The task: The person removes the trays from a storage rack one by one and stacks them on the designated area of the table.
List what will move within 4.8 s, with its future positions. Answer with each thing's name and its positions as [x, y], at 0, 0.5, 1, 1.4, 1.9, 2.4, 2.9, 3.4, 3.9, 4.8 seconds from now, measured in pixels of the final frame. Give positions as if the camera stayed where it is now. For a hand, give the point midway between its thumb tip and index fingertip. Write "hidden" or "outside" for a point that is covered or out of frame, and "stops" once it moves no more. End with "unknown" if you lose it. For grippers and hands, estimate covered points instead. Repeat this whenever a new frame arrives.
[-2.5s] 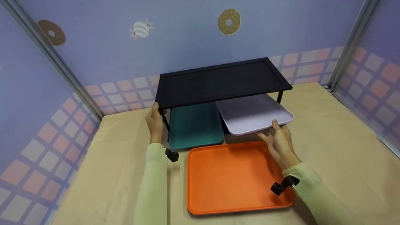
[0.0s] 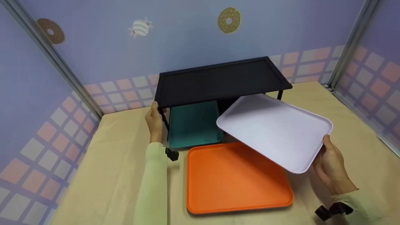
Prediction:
lavender tray: hidden [271, 134] [267, 137] [264, 140] [261, 145] [257, 151] [254, 158] [252, 162] [251, 166] [250, 172]

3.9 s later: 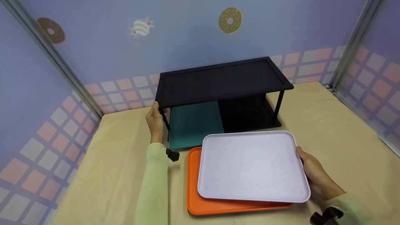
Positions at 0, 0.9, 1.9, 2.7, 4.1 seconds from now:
lavender tray: [252, 166] [251, 172] [244, 174] [239, 175] [238, 176]
right hand: [290, 147] [286, 150] [282, 151] [278, 156] [276, 158]

